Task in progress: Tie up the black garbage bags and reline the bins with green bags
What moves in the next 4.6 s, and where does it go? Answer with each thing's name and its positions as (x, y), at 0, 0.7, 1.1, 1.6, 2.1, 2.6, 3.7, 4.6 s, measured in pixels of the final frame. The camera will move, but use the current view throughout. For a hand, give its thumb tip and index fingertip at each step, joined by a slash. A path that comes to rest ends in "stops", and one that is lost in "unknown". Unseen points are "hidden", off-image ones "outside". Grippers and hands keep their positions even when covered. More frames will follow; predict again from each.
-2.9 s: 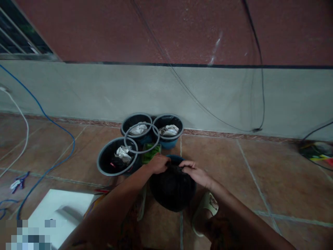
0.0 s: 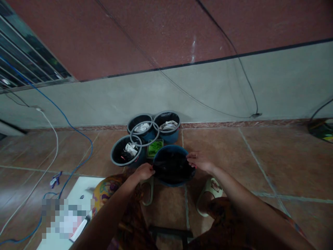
left hand: (154, 168)/(152, 173) (173, 155)/(177, 148) (175, 170)/(173, 152) (176, 169)/(175, 165) (183, 161)/(184, 164) (180, 163)/(180, 156) (168, 152)/(169, 154) (172, 149)/(173, 153)
right hand: (186, 156)/(186, 156) (172, 163)/(169, 154) (172, 155)/(174, 161) (182, 140)/(181, 146) (177, 143)/(175, 148) (177, 143)/(174, 146) (173, 154)/(175, 161) (175, 150)/(176, 156)

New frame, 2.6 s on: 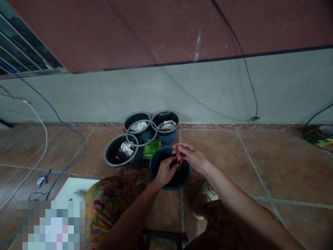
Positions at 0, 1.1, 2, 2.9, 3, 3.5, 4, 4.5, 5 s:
left hand: (179, 166)/(180, 159) (168, 154)/(168, 156) (172, 151)/(172, 156) (174, 153)/(176, 162) (174, 154)/(176, 161) (173, 162)/(178, 161) (171, 158)/(175, 158) (168, 161)/(170, 164) (165, 169)/(161, 173)
right hand: (178, 146)/(174, 148) (173, 157)/(174, 165) (175, 153)/(176, 159) (175, 153)/(174, 159) (175, 157)/(175, 162) (178, 154)/(173, 154) (173, 161)/(169, 161) (179, 155)/(177, 156) (186, 156)/(184, 158)

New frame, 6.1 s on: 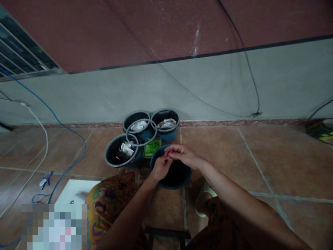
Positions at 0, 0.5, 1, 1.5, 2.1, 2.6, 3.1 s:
left hand: (174, 159)/(173, 164) (171, 159)/(171, 160) (172, 162)/(171, 161) (168, 161)/(174, 156) (170, 163)/(170, 164) (163, 170)/(166, 162) (165, 164)/(169, 164)
right hand: (170, 155)/(166, 152) (174, 159)/(172, 161) (175, 163)/(176, 166) (174, 160)/(171, 164) (174, 163)/(173, 167) (179, 169)/(174, 157) (171, 164)/(168, 165)

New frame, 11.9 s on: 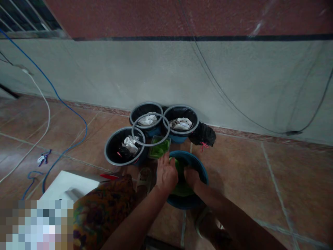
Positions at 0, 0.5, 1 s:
left hand: (173, 168)/(173, 159) (163, 165)/(168, 164) unknown

